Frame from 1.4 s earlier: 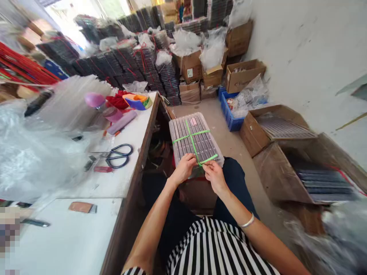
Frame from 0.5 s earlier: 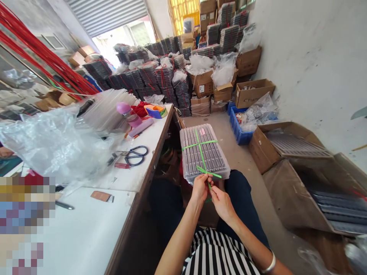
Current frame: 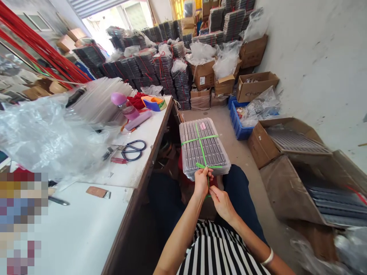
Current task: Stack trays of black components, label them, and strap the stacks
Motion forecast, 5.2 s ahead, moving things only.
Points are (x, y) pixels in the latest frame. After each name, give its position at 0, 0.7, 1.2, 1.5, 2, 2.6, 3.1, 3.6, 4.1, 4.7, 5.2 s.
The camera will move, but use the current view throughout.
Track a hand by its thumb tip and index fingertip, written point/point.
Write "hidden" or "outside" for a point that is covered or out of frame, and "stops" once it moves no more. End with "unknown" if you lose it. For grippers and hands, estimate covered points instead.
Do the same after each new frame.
left hand: (209, 166)/(211, 172) (209, 173)/(205, 176) (205, 172)/(202, 176) (211, 174)/(211, 175) (211, 166)/(211, 170) (207, 173)/(211, 168) (206, 170)/(211, 167) (206, 172)/(209, 165) (203, 169)/(202, 172) (208, 183)/(209, 189) (209, 178)/(205, 182)
right hand: (211, 191)/(210, 198) (208, 171)/(208, 174) (208, 168)/(208, 173) (210, 169)/(209, 173) (222, 166)/(218, 162) (210, 169)/(209, 170) (210, 170)/(210, 173) (212, 167)/(209, 169) (209, 166)/(207, 168) (211, 158)/(210, 161) (209, 160)/(209, 162)

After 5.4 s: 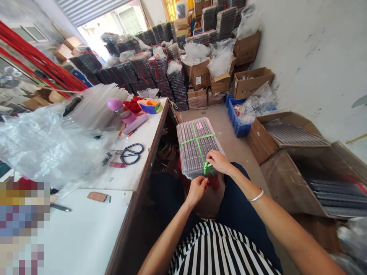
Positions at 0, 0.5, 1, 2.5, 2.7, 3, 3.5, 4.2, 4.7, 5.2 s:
left hand: (208, 178)/(208, 181) (208, 170)/(206, 173) (206, 170)/(205, 172) (205, 169)/(203, 174) (204, 169)/(203, 170) (204, 169)/(202, 172) (201, 173)/(200, 176) (202, 167)/(203, 170) (201, 173)/(200, 173) (202, 172)/(201, 177)
right hand: (207, 158)/(207, 161) (207, 158)/(207, 161) (207, 158)/(207, 160) (207, 160)/(207, 162) (207, 160)/(207, 162) (207, 159)/(207, 162) (207, 160)/(208, 163) (207, 159)/(208, 161) (207, 158)/(207, 159) (204, 166)/(207, 168)

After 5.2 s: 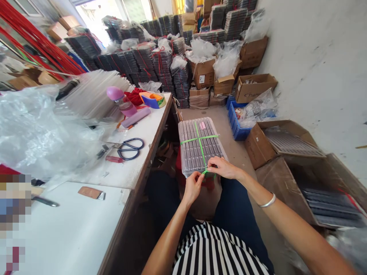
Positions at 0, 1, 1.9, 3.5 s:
left hand: (205, 174)/(203, 180) (206, 175)/(204, 183) (202, 163)/(199, 168) unknown
right hand: (208, 169)/(210, 171) (209, 157)/(210, 160) (211, 180)/(212, 182) (137, 154)/(135, 157)

